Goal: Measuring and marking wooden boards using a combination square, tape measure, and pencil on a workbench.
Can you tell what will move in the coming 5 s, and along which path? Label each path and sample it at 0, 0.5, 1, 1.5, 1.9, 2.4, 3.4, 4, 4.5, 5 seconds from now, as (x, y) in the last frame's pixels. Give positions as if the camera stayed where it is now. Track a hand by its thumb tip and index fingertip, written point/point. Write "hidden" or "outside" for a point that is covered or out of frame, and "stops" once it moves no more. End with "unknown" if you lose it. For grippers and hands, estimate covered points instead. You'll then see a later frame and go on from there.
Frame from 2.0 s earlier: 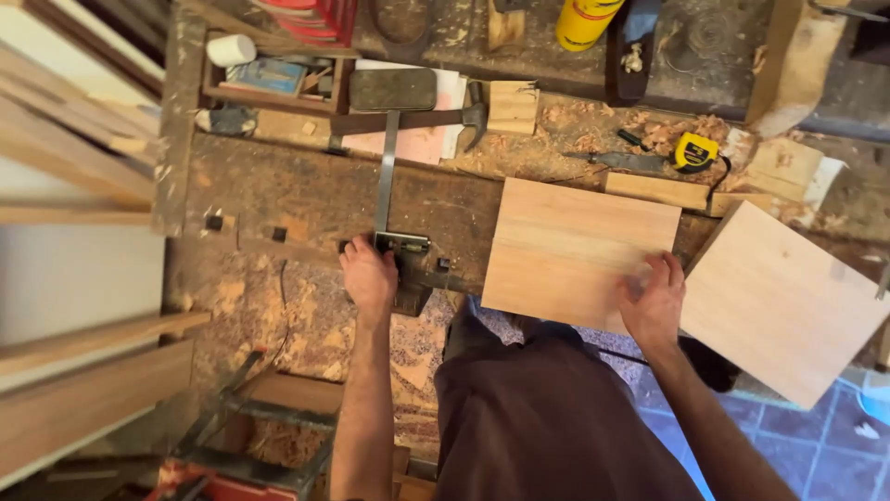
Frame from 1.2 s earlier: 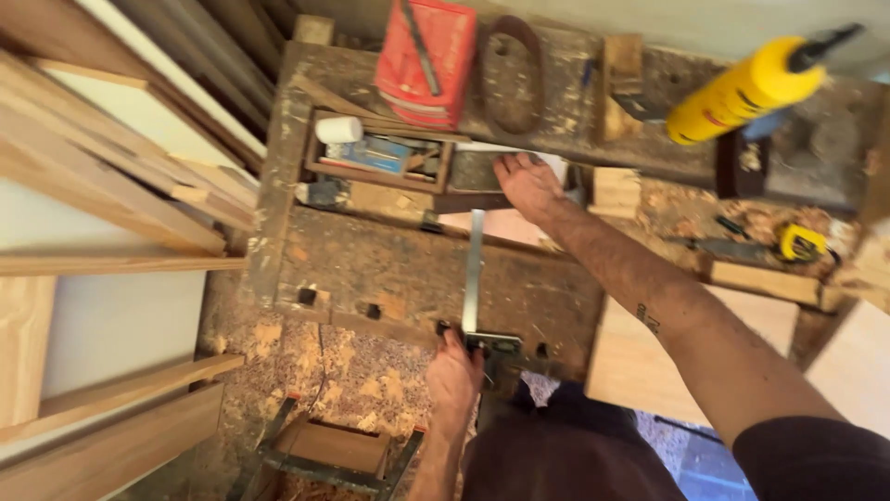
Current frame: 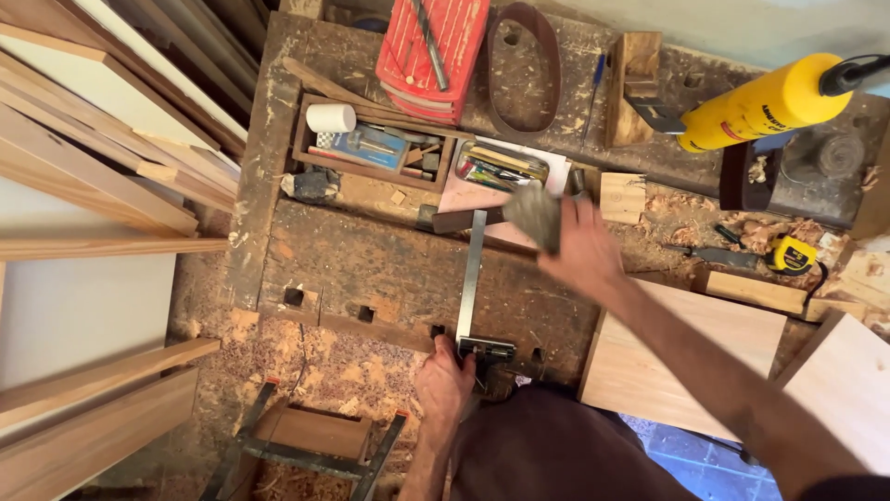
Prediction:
steel combination square: (469, 296) (467, 292) (460, 294) (464, 269) (464, 269) (441, 292) (485, 313) (562, 385) outside (721, 499)
grey metal tin lid: (538, 218) (544, 289) (544, 289) (544, 289) (543, 258) (487, 166) (513, 182) stops
black mechanical pencil: hidden hidden hidden (494, 284) (441, 322) (443, 352) (454, 337) (473, 359) (602, 435) (596, 418)
left hand: (471, 355)/(446, 347) (464, 353)/(445, 349) (463, 351)/(435, 344) (498, 293)/(497, 268) (454, 307)/(447, 308) (448, 337)/(444, 334) (466, 337)/(452, 325) (481, 354)/(471, 344) (615, 426)/(607, 419) (616, 409)/(597, 401)
right hand: (543, 252)/(565, 199) (553, 204)/(545, 212) (533, 183)/(533, 187) (521, 312)/(520, 301) (555, 285)/(556, 241) (503, 189)/(489, 165) (499, 296)/(498, 268) (506, 391)/(506, 363) (634, 468)/(629, 437) (626, 445)/(621, 398)

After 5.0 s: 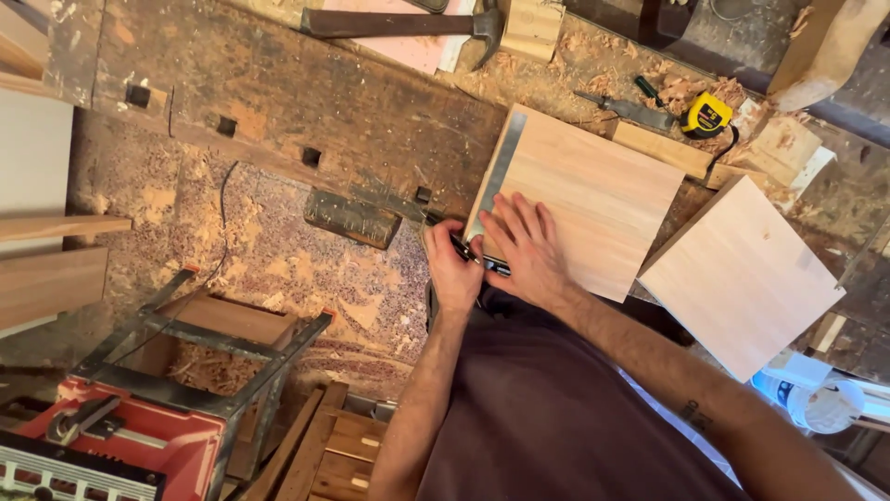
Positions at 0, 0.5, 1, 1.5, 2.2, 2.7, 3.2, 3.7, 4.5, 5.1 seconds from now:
steel combination square: (488, 202) (478, 188) (481, 179) (490, 185) (523, 198) (543, 195) (540, 194) (530, 197) (515, 202) (514, 210)
black mechanical pencil: (458, 244) (446, 266) (448, 267) (452, 267) (476, 150) (492, 140) (492, 141) (481, 168) (439, 260) (451, 260)
left hand: (481, 236)/(460, 225) (460, 259)/(453, 250) (456, 257)/(458, 247) (458, 259)/(460, 248) (488, 138)/(491, 127) (505, 128)/(509, 116) (505, 132)/(510, 118) (495, 161)/(501, 145) (455, 251)/(463, 238) (463, 254)/(463, 241)
right hand: (485, 272)/(480, 214) (479, 270)/(480, 204) (483, 260)/(485, 194) (484, 263)/(490, 190) stops

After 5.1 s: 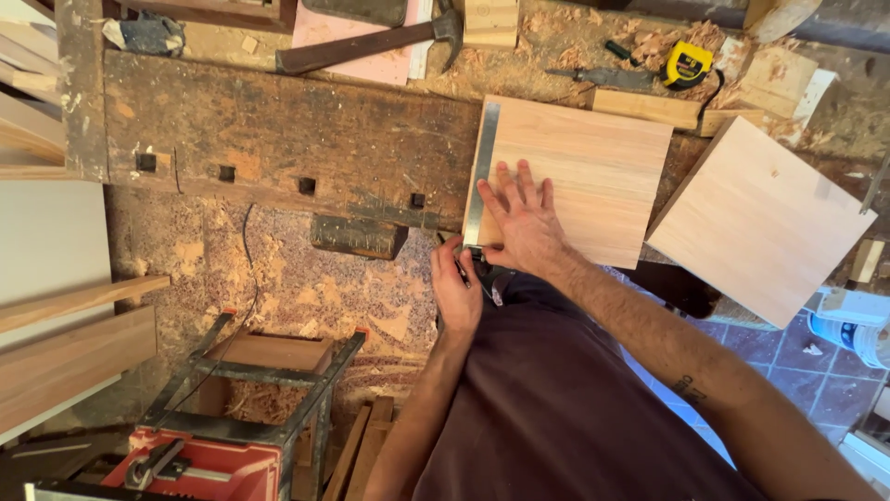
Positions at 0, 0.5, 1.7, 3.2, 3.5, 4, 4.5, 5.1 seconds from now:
steel combination square: (477, 198) (535, 222) (853, 287) (737, 247) (713, 243) (628, 231) (631, 222) (630, 214)
black mechanical pencil: (453, 257) (488, 275) (684, 248) (620, 307) (615, 308) (599, 298) (596, 295) (593, 289)
left hand: (464, 250)/(462, 237) (499, 260)/(495, 256) (692, 229)/(699, 214) (636, 289)/(627, 284) (631, 293)/(625, 291) (610, 299)/(606, 291) (603, 295)/(606, 291) (601, 291)/(603, 288)
right hand: (489, 258)/(480, 184) (513, 280)/(535, 209) (817, 344)/(864, 292) (733, 292)/(749, 230) (711, 293)/(720, 235) (641, 282)/(630, 245) (632, 274)/(629, 244) (631, 268)/(627, 227)

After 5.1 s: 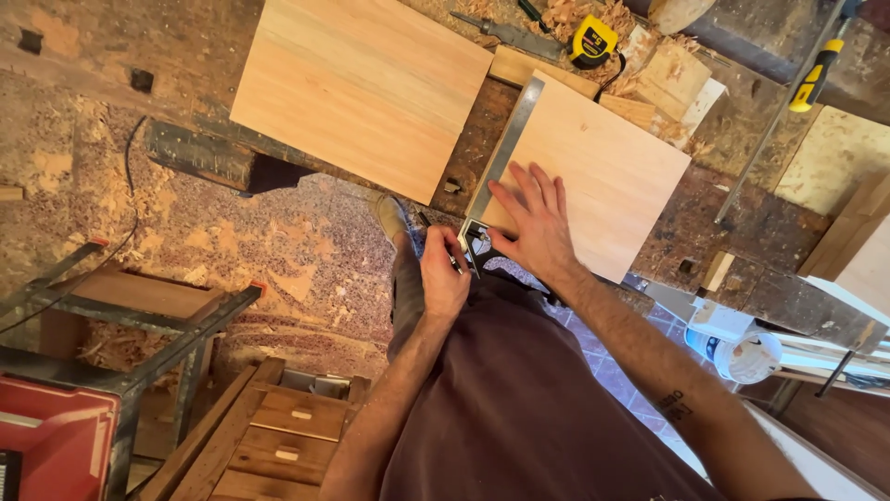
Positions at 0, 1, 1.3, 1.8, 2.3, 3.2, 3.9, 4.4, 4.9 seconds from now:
black mechanical pencil: (446, 248) (447, 244) (446, 245) (440, 225) (508, 113) (513, 118) (452, 235) (439, 238) (455, 241)
left hand: (456, 252)/(454, 246) (458, 251)/(455, 245) (457, 248)/(457, 244) (447, 211)/(450, 187) (524, 101)/(522, 89) (524, 111)/(525, 97) (469, 223)/(469, 208) (461, 242)/(460, 240) (479, 245)/(465, 245)

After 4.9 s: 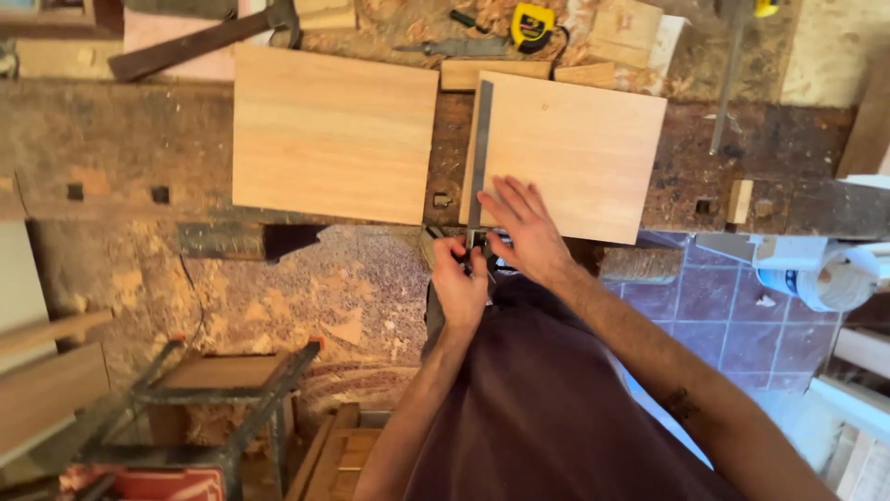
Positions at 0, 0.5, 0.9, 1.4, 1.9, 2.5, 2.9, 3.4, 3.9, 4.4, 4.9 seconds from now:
steel combination square: (477, 184) (685, 237) outside outside outside outside outside outside stops
black mechanical pencil: (451, 250) (624, 300) (845, 328) (882, 263) outside outside outside outside outside outside outside
left hand: (475, 248)/(460, 252) (647, 301)/(632, 303) (856, 323)/(856, 329) outside outside outside outside outside outside outside outside
right hand: (488, 234)/(476, 194) (682, 301)/(673, 279) outside outside outside outside outside outside outside outside outside

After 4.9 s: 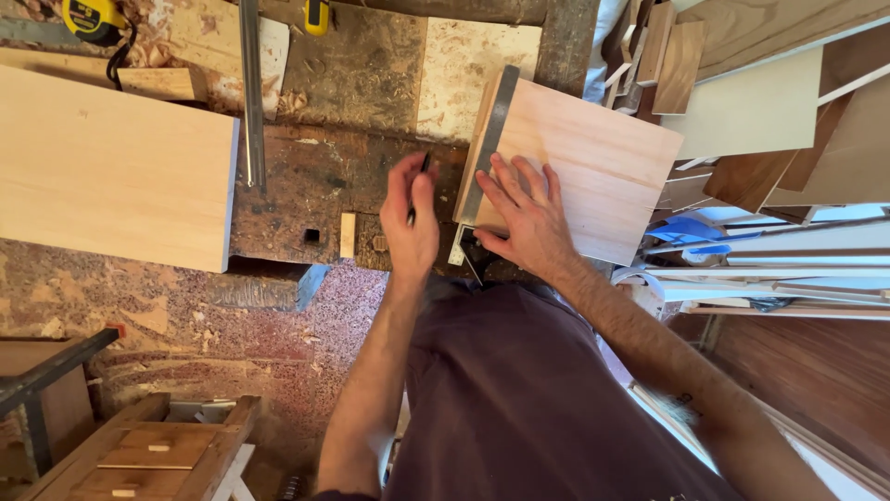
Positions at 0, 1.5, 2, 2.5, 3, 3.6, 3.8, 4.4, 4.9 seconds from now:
steel combination square: (481, 171) (480, 168) (478, 167) (480, 170) (345, 217) (322, 211) (314, 209) stops
black mechanical pencil: (419, 188) (456, 183) (428, 249) (441, 249) (279, 288) (203, 240) (180, 236) (358, 261) (472, 184)
yellow tape measure: (90, 17) (90, 17) (90, 17) (90, 17) (90, 17) (45, 23) outside (411, 270) (690, 247)
left hand: (419, 176)/(424, 153) (464, 174)/(471, 161) (439, 240)/(449, 228) (465, 241)/(447, 245) (298, 278)/(289, 286) (210, 249)/(214, 251) (194, 250)/(195, 249) (394, 262)/(402, 248) (486, 176)/(480, 177)
right hand: (475, 231)/(478, 175) (478, 232)/(479, 175) (479, 232)/(478, 176) (479, 242)/(478, 187) (306, 251)/(288, 227) (54, 59)/outside outside (392, 301)/(404, 222) (664, 249)/(664, 243)

